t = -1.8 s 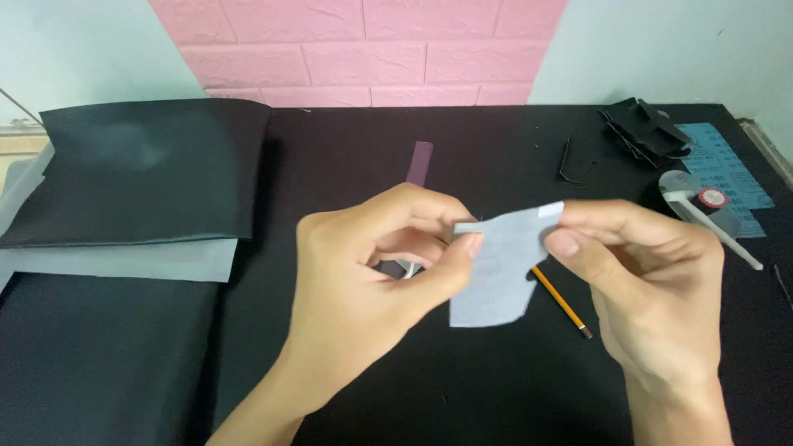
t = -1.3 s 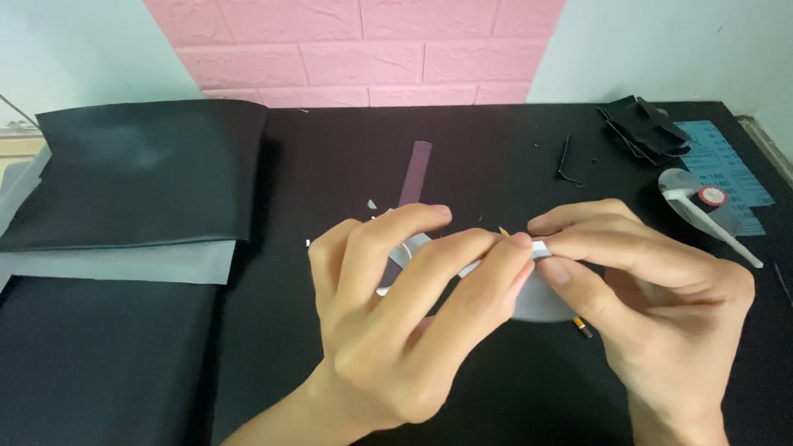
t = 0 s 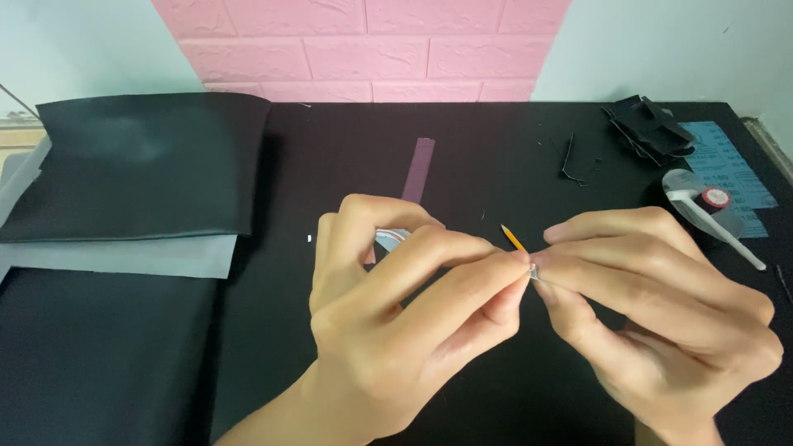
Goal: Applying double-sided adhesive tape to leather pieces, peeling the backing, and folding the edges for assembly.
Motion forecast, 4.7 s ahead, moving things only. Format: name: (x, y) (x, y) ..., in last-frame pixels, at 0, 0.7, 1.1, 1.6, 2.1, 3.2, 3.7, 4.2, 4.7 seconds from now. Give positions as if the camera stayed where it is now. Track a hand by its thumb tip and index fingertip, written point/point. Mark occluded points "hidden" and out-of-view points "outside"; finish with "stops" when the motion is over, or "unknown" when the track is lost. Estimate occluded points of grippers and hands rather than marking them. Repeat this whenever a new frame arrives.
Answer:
left hand: (497, 230)/(517, 260) (510, 232)/(523, 254) (499, 231)/(522, 260) (520, 233)/(527, 250) (515, 234)/(527, 255) (492, 230)/(523, 261) (509, 234)/(524, 263) (497, 231)/(521, 252) (516, 238)/(517, 252)
right hand: (534, 266)/(540, 271) (543, 258)/(547, 262) (539, 263)/(542, 265) (548, 257)/(549, 255) (549, 259)/(546, 258) (544, 266)/(549, 263) (546, 270)/(546, 275) (542, 259)/(544, 260) (544, 254)/(547, 257)

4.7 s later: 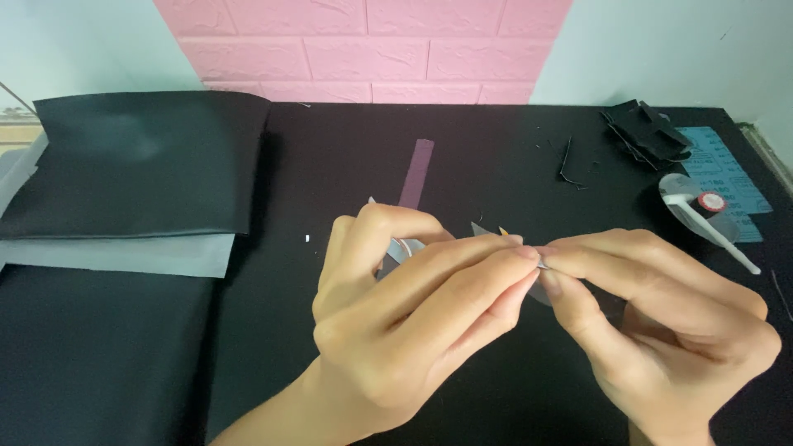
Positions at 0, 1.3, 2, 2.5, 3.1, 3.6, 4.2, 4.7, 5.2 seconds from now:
notched black leather piece with pale backing: (538, 275) (507, 253) (496, 288) (518, 318) (505, 312) (485, 258) (471, 175) (506, 192) (506, 257)
left hand: (518, 239)/(520, 252) (437, 215)/(462, 168) (509, 242)/(527, 222) (547, 362)/(521, 232) (512, 404)/(553, 239) (453, 219)/(507, 172) (464, 185)/(464, 179) (453, 194)/(484, 196) (393, 240)/(381, 214)
right hand: (546, 256)/(548, 258) (554, 221)/(556, 201) (530, 238)/(534, 221) (543, 250)/(533, 237) (537, 262)/(533, 240) (526, 223)/(519, 215) (557, 147)/(515, 161) (518, 194)/(524, 200) (524, 259)/(529, 261)

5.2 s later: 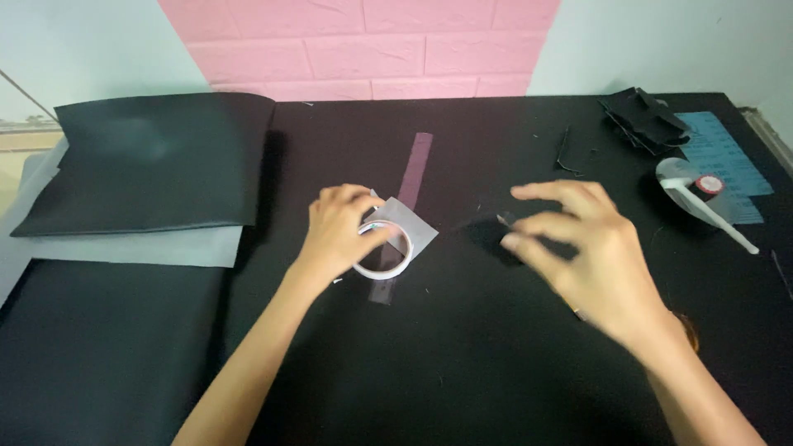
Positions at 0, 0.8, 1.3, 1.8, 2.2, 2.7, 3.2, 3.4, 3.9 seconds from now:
notched black leather piece with pale backing: (496, 235) (529, 254) (558, 271) (545, 253) (542, 248) (549, 231) (529, 241) (521, 249) (503, 252)
rectangular leather piece with pale gray backing: (403, 229) (352, 200) (376, 218) (387, 210) (441, 201) (446, 230) (433, 272) (436, 275) (464, 294)
roll of white double-sided tape: (382, 250) (280, 220) (315, 225) stops
left hand: (392, 228)/(381, 204) (373, 222)/(377, 183) (385, 238)/(361, 185) (387, 217)/(367, 200) (438, 198)/(439, 178) (445, 230)/(430, 206) (415, 280)/(406, 229) (426, 321)/(428, 290) (459, 340)/(463, 304)
right hand: (513, 236)/(518, 239) (545, 252)/(545, 249) (577, 271)/(574, 272) (563, 252)/(559, 253) (552, 245)/(552, 249) (562, 229)/(566, 253) (539, 242)/(536, 243) (535, 249)/(530, 250) (504, 243)/(499, 241)

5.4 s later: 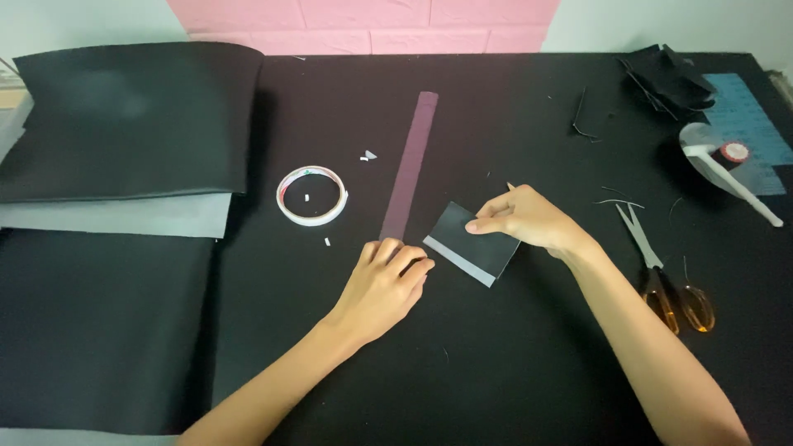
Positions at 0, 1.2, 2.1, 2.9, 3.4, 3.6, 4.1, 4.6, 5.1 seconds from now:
notched black leather piece with pale backing: (475, 238) (469, 245) (469, 247) (469, 246) (469, 247) (470, 248) (471, 249) (471, 250) (467, 256)
rectangular leather piece with pale gray backing: (461, 260) (461, 260) (461, 260) (461, 260) (461, 260) (461, 260) (461, 260) (482, 233) (482, 236)
left hand: (420, 275)/(429, 268) (443, 302)/(443, 273) (443, 300)/(446, 271) (443, 301)/(447, 271) (440, 298)/(447, 270) (442, 302)/(448, 268) (444, 305)/(450, 266) (450, 219)/(457, 201) (456, 253)/(468, 214)
right hand: (466, 220)/(470, 226) (458, 230)/(462, 229) (458, 232)/(462, 234) (464, 229)/(467, 234) (462, 231)/(467, 235) (462, 232)/(468, 234) (466, 237)/(475, 235) (505, 212)/(504, 220) (508, 206)/(507, 208)

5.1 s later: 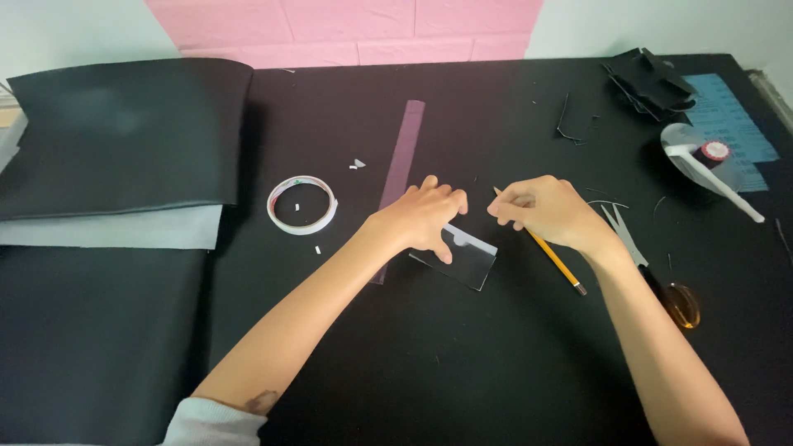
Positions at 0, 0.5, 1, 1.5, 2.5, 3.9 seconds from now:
notched black leather piece with pale backing: (456, 260) (447, 227) (441, 224) (440, 230) (428, 222) (443, 165)
rectangular leather piece with pale gray backing: (461, 240) (449, 205) (452, 189) (456, 189) (447, 152) (465, 86)
pile of black leather scraps: (649, 83) (649, 83) (649, 83) (649, 83) (632, 71) (639, 48)
left hand: (445, 258)/(456, 219) (446, 229)/(446, 207) (430, 224)/(443, 193) (429, 230)/(442, 205) (422, 226)/(432, 209) (447, 169)/(442, 139)
right hand: (492, 210)/(492, 212) (471, 198)/(467, 197) (475, 188)/(457, 205) (482, 187)/(461, 206) (618, 97)/(656, 73) (484, 153)/(470, 139)

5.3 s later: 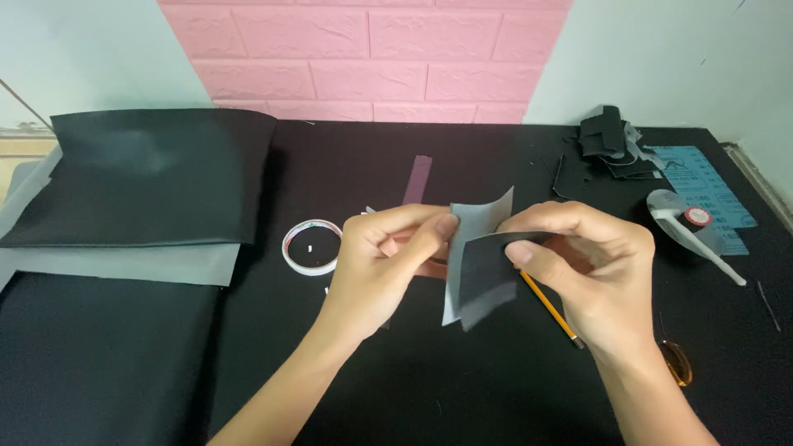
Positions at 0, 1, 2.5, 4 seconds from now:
notched black leather piece with pale backing: (488, 275) (529, 296) (544, 319) (498, 287)
rectangular leather piece with pale gray backing: (472, 235) (500, 268) (527, 259) (505, 232)
left hand: (453, 225)/(473, 220) (482, 277)/(496, 243) (494, 291)/(510, 258) (470, 263)/(476, 236)
right hand: (511, 244)/(509, 234) (545, 254)/(539, 249) (531, 265)/(543, 270) (537, 243)/(548, 242)

